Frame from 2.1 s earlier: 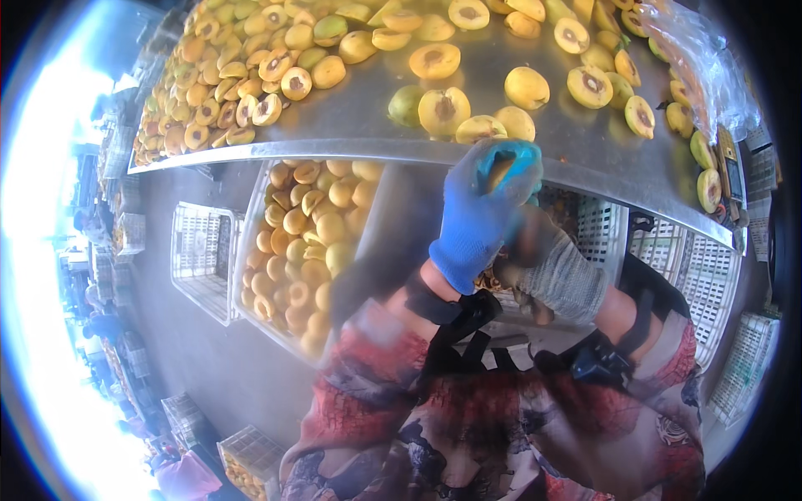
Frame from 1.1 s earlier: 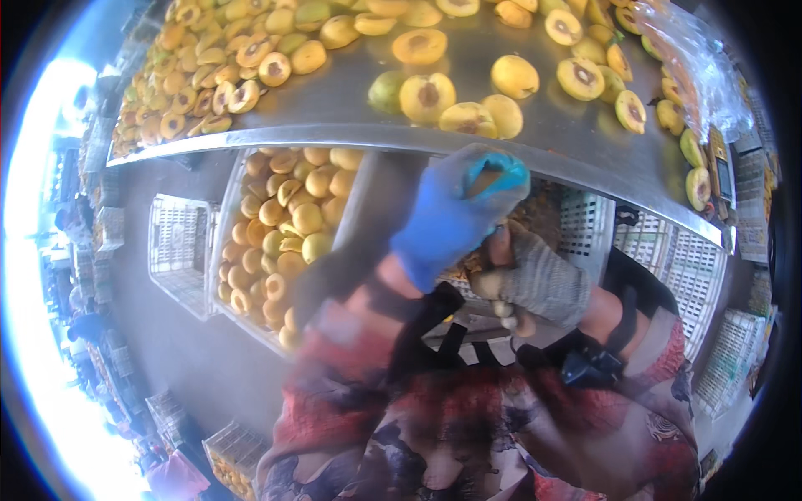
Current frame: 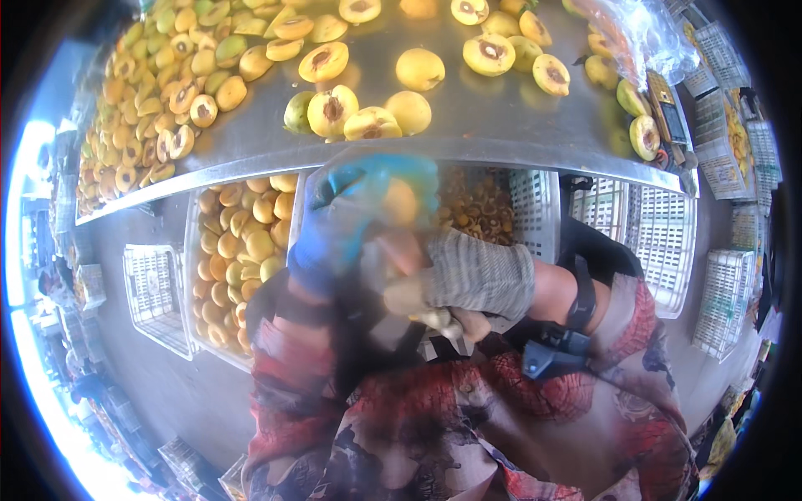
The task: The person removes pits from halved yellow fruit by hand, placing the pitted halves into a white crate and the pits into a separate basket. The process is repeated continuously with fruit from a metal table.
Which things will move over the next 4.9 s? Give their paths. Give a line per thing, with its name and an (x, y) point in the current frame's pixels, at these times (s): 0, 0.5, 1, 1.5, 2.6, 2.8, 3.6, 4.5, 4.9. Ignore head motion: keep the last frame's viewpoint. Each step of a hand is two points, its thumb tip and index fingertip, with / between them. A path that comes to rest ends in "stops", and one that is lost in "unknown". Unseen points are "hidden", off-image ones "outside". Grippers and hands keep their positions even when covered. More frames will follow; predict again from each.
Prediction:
wooden-handled pitting knife: (411, 263) (410, 218) (395, 209) hidden hidden hidden (446, 183) (419, 165) (408, 183)
yellow peach half: (395, 199) (410, 175) (322, 209) hidden hidden hidden hidden hidden hidden
yellow peach half: (332, 110) (332, 110) (332, 110) (332, 110) (332, 110) (332, 110) (204, 100) (394, 151) (397, 160)
left hand: (368, 180)/(383, 166) (390, 137)/(412, 136) (323, 188)/(326, 156) (215, 189)/(216, 187) (216, 218)/(208, 205) (223, 176)/(210, 144) (183, 100)/(192, 76) (409, 158)/(413, 127) (411, 147)/(407, 127)
right hand: (397, 301)/(404, 300) (386, 216)/(389, 214) (422, 263)/(397, 186) (460, 236)/(437, 203) (454, 241)/(444, 218) (438, 240)/(429, 228) (459, 201)/(452, 169) (414, 172)/(413, 175) (397, 190)/(394, 191)

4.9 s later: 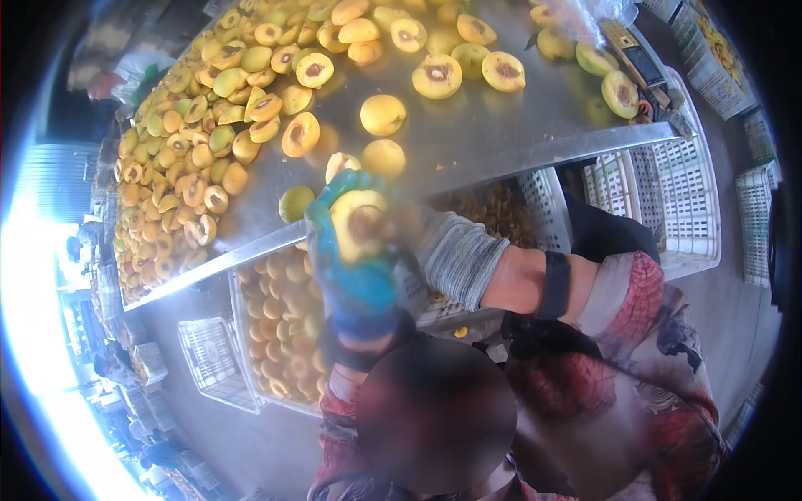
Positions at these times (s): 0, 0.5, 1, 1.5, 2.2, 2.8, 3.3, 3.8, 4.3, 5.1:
wooden-handled pitting knife: (399, 225) (390, 248) (394, 255) (418, 275) (423, 284) (422, 295) (415, 309) (422, 307) (403, 328) (415, 332)
yellow peach half: (360, 224) (361, 233) (373, 233) (379, 218) (379, 225) (385, 232) (393, 239) (398, 246) (396, 254) (385, 272)
left hand: (370, 207)/(366, 188) (362, 219)/(356, 195) (352, 217)/(354, 190) (397, 210)/(396, 187) (404, 224)/(403, 211) (407, 230)/(407, 222) (415, 248)/(411, 232) (415, 248)/(403, 229) (418, 272)/(415, 248) (376, 259)/(385, 237)
right hand: (388, 235)/(390, 235) (381, 270)/(375, 248) (386, 289)/(377, 262) (402, 312)/(392, 275) (411, 319)/(412, 300) (410, 323)/(413, 311) (401, 336)/(408, 318) (412, 334)/(418, 319) (398, 354)/(401, 332) (404, 353)/(400, 362)

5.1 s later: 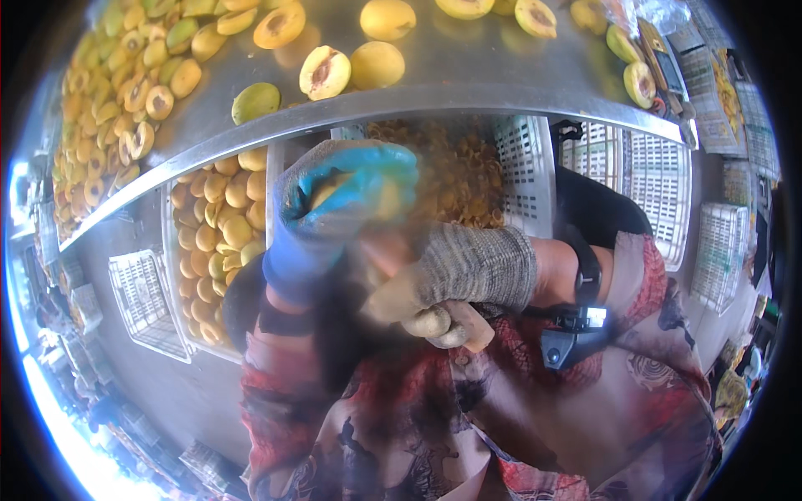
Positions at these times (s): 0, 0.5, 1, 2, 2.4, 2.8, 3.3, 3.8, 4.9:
wooden-handled pitting knife: (407, 276) (404, 280) (414, 270) (395, 166) (416, 192) hidden hidden hidden hidden
yellow peach half: (363, 193) (370, 203) (380, 188) (324, 149) (267, 167) hidden hidden hidden hidden
peach pit with yellow flesh: hidden hidden hidden (353, 160) (389, 202) (419, 195) (404, 205) (402, 208) (406, 199)
left hand: (353, 175)/(367, 151) (369, 187)/(380, 162) (346, 160)/(405, 149) (263, 114)/(322, 90) (241, 156)/(258, 117) (177, 269)/(169, 256) (202, 204)/(190, 199) (198, 208)/(194, 206) (216, 176)/(195, 174)
right hand: (395, 305)/(380, 315) (392, 303)/(368, 315) (409, 279)/(396, 319) (410, 201)/(388, 129) (423, 211)/(413, 194) (468, 200)/(427, 168) (433, 206)/(404, 179) (429, 210)/(394, 179) (426, 200)/(384, 176)

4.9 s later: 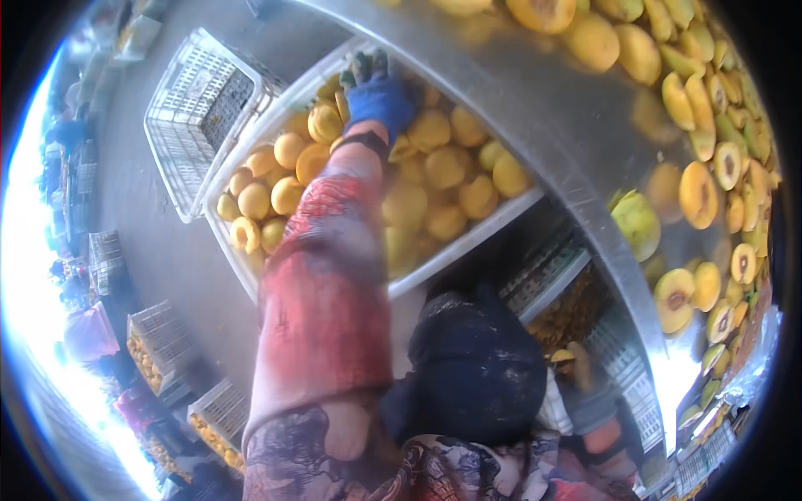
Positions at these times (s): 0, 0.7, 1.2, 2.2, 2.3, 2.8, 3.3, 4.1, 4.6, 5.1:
wooden-handled pitting knife: hidden hidden hidden hidden hidden (685, 431) (682, 419) (663, 404) (641, 382) (627, 397)
yellow peach half: (674, 301) (674, 301) (674, 301) (674, 301) (653, 272) (679, 380) (668, 434) (669, 414) (665, 422) (663, 451)
peach pit with yellow flesh: (563, 358) (571, 338) hidden hidden hidden hidden hidden hidden hidden hidden
left hand: (411, 94)/(390, 63) (390, 305)/(407, 263) (589, 406)/(626, 389) (672, 270)/(702, 235) (642, 252)/(676, 229) (657, 379)/(704, 337) (668, 417)/(690, 406) (670, 400)/(689, 381) (666, 400)/(687, 395) (679, 439)/(685, 402)
right hand: (565, 365)/(576, 337) (571, 367)/(586, 339) (587, 410)/(603, 387) (556, 404)/(556, 392) (560, 407)/(561, 395) (663, 437)/(690, 431) (667, 422)/(693, 414) (650, 416)/(659, 403) (649, 391)/(631, 371) (640, 401)/(634, 367)

